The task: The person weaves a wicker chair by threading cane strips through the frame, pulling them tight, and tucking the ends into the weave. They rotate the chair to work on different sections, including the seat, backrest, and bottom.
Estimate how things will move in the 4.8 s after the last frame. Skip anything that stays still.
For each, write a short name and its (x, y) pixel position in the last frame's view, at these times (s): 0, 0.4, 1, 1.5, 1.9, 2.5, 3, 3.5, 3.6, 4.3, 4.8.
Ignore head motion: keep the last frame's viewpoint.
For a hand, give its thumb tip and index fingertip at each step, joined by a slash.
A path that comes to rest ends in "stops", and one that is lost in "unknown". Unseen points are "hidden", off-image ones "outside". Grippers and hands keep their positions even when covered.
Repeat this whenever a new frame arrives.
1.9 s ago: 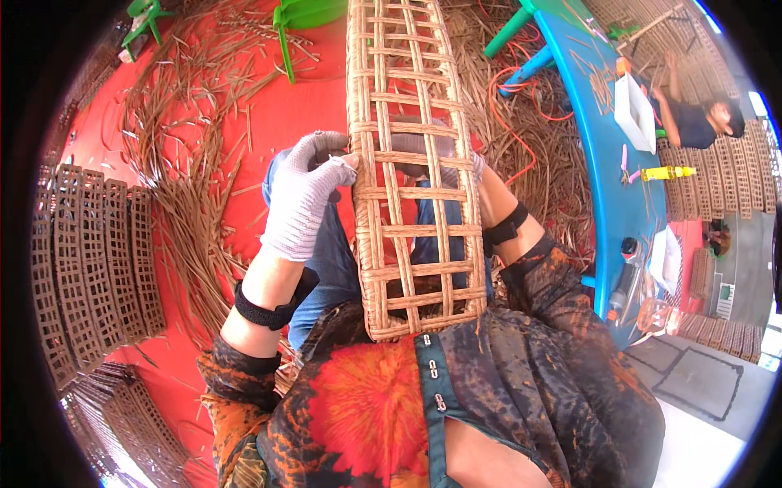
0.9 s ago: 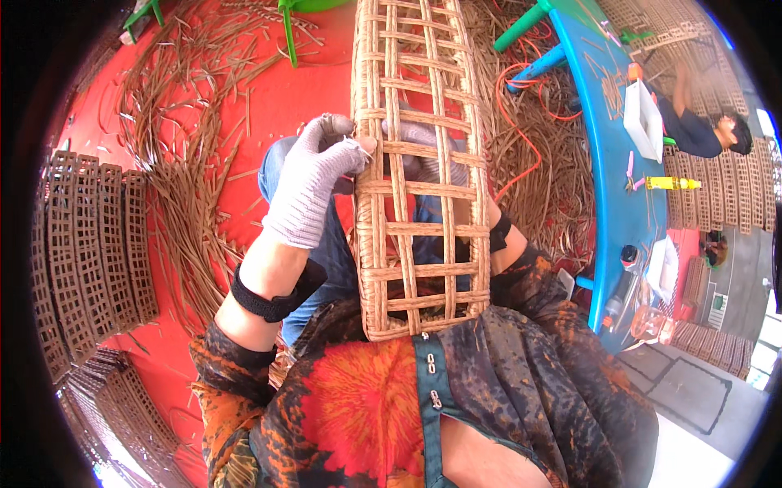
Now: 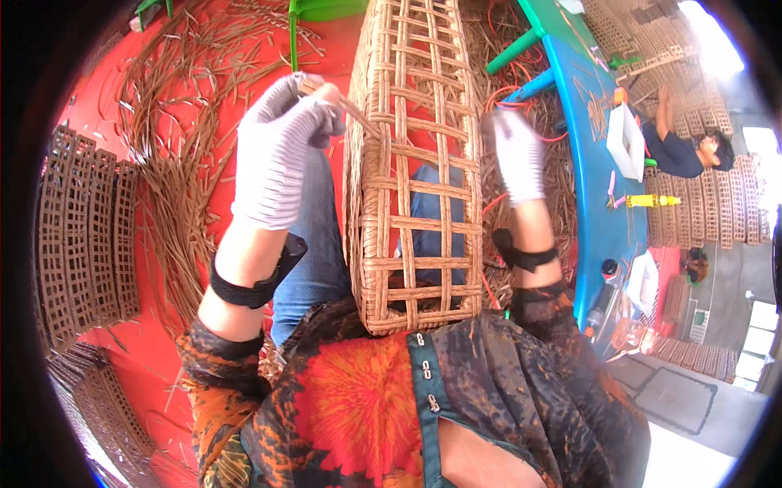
woven wicker chair frame: (413, 165) (382, 187) (393, 165) (382, 167) (385, 167) (388, 167) (391, 170) (405, 169) (412, 167) (391, 171) (328, 171)
long tan cane strips: (348, 107) (337, 46) (416, 121) (381, 126) (379, 131) (383, 126) (380, 135) (394, 107) (404, 108) (293, 112) (236, 149)
left hand: (328, 94)/(334, 93) (281, 50)/(312, 50) (364, 173)/(375, 164) (360, 170)/(373, 158) (378, 148)/(389, 147) (385, 137)/(378, 146) (385, 139)/(380, 148) (379, 148)/(392, 146) (380, 150)/(393, 145) (311, 138)/(321, 143) (262, 151)/(273, 159)
right hand: (488, 120)/(491, 116) (387, 91)/(379, 60) (424, 94)/(409, 90) (341, 98)/(332, 84) (383, 115)/(374, 108) (388, 105)/(373, 105) (374, 127)/(369, 120) (395, 125)/(391, 91) (476, 70)/(474, 49) (443, 130)/(462, 105) (398, 121)/(394, 110)

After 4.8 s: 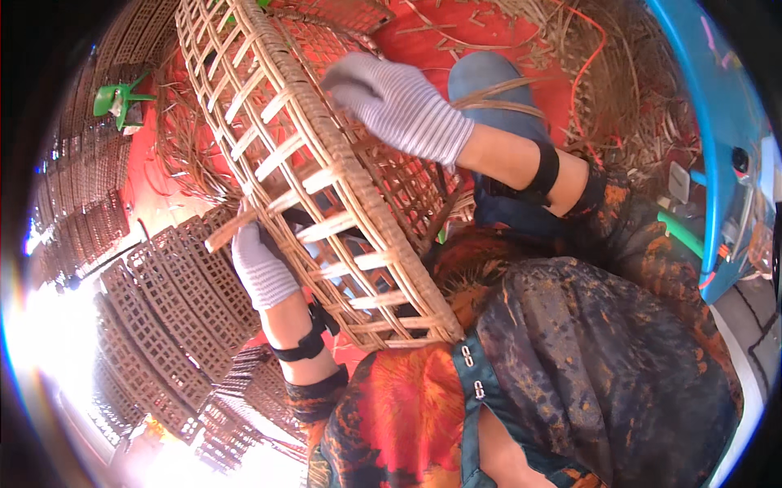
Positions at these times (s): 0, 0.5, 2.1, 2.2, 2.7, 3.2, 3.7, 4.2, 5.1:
woven wicker chair frame: (328, 171) (311, 174) (316, 177) (324, 168) (322, 177) (313, 177) (312, 173) (330, 141) (314, 86)
long tan cane strips: (230, 229) (472, 129) (433, 117) (437, 109) (447, 89) (352, 132) (350, 67) (479, 93) (460, 103)
left hand: (251, 211)/(268, 203) (250, 226)/(248, 217) (290, 254)/(254, 202) (297, 252)/(255, 198) (283, 260)/(252, 217) (286, 266)/(263, 233) (254, 234)/(230, 184) (249, 203)/(230, 142) (238, 221)/(211, 188)
right hand: (337, 93)/(332, 77) (312, 177)/(305, 169) (421, 12)/(415, 12) (327, 135)/(313, 125) (598, 49)/(599, 54) (324, 84)/(325, 78) (372, 54)/(374, 55) (591, 109)/(589, 113) (509, 86)/(504, 74)

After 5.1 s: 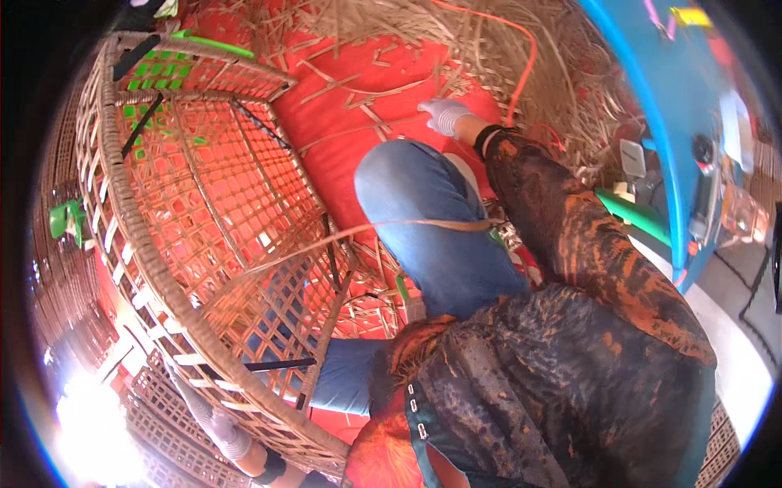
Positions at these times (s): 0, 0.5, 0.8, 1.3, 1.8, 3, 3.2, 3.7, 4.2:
woven wicker chair frame: (220, 238) (212, 238) (216, 236) (213, 258) (220, 302) (247, 371) stops
long tan cane strips: (354, 131) (354, 131) (341, 142) (380, 135) (487, 143) hidden hidden (88, 332) (82, 229)
left hand: (216, 411)/(181, 365) (213, 405)/(193, 370) (224, 406)/(203, 375) (227, 398)/(199, 368) (219, 376)/(167, 338) unknown
right hand: (430, 124)/(421, 110) (463, 151)/(462, 150) (454, 159)/(444, 145) (458, 128)/(462, 125) (600, 83)/(598, 59) unknown

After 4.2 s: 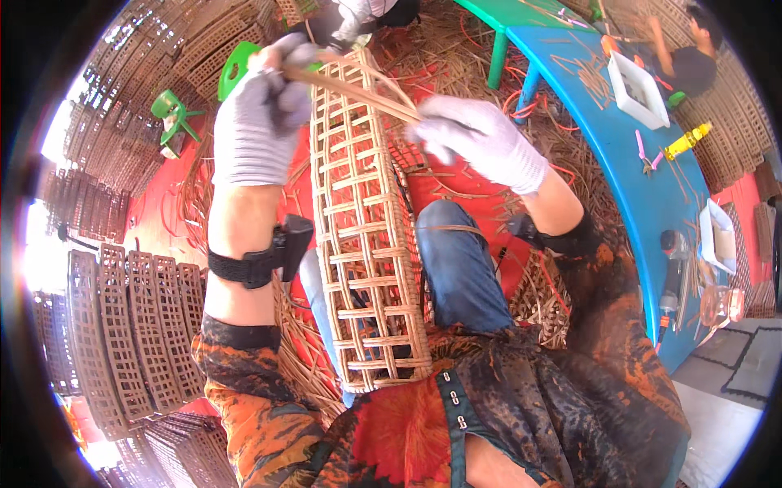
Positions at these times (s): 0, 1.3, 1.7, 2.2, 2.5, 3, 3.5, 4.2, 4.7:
woven wicker chair frame: (367, 220) (383, 212) (383, 208) (383, 206) (408, 198) (414, 209) (419, 206) (418, 204) (406, 209)
long tan cane strips: (357, 93) (388, 133) (352, 144) (335, 126) (340, 123) (354, 104) (360, 62) (328, 78) (358, 86)
left hand: (274, 62)/(293, 38) (314, 161)/(309, 150) (322, 157)/(313, 149) (307, 127)/(313, 127) (308, 135)/(317, 129) (318, 117)/(331, 115) (336, 120)/(341, 126) (340, 117)/(337, 120) (338, 120)/(340, 118)
right hand: (420, 130)/(416, 138) (405, 127)/(407, 135) (384, 130)/(370, 134) (387, 136)/(373, 135) (405, 90)/(400, 92) (325, 120)/(332, 109) (289, 65)/(291, 71) (292, 94)/(282, 97) (312, 99)/(308, 100)

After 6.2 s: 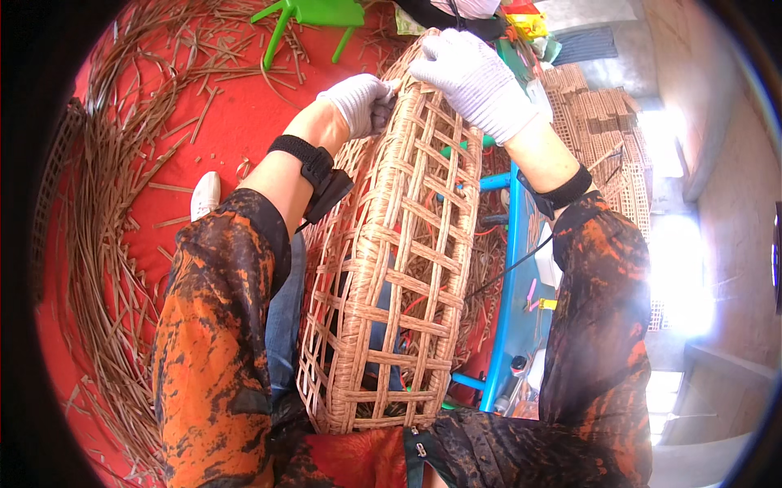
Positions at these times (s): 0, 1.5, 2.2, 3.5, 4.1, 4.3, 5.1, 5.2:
woven wicker chair frame: (391, 234) (330, 210) (376, 213) (370, 213) (253, 199) (248, 189) (289, 185) (287, 181)
long tan cane strips: (406, 79) (349, 41) (340, 44) (339, 49) (254, 42) (254, 66) (258, 143) (256, 140)
left hand: (390, 93)/(402, 93) (343, 66)/(340, 52) (339, 38)/(342, 33) (329, 27)/(345, 23) (252, 38)/(263, 36) (264, 42)/(268, 53) (241, 18)/(240, 32) (249, 25)/(244, 40)
right hand: (433, 75)/(419, 66) (429, 143)/(441, 132) (426, 145)/(443, 131) (420, 149)/(435, 131) (397, 129)/(389, 121) (366, 109)/(363, 101) (371, 263)/(371, 201) (338, 275)/(337, 202)

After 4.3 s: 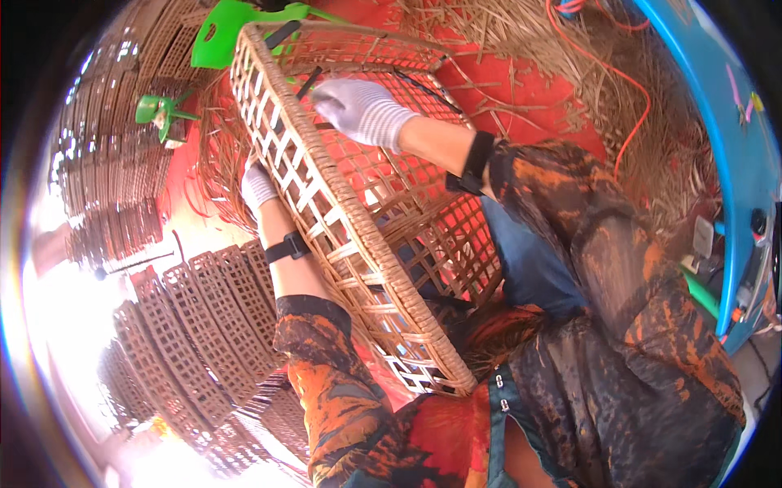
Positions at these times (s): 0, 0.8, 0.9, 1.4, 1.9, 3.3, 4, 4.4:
woven wicker chair frame: (367, 195) (361, 191) (359, 188) (325, 194) (318, 211) (348, 169) stops
long tan cane strips: (270, 160) (349, 156) (342, 160) (312, 168) (274, 159) (409, 125) (313, 149) (305, 154)
left hand: (253, 151)/(267, 141) (229, 166)/(243, 161) (235, 164)/(249, 162) (211, 202)/(221, 201) (207, 214)/(217, 214) (248, 181)/(250, 175) (250, 198)/(252, 185) (249, 201)/(251, 187)
right hand: (315, 112)/(316, 98) (345, 292)/(341, 217) (343, 305)/(335, 231) (385, 170)/(382, 165) (294, 141)/(292, 143) (573, 50)/(573, 45) (329, 134)/(327, 133) (324, 141)/(327, 140)

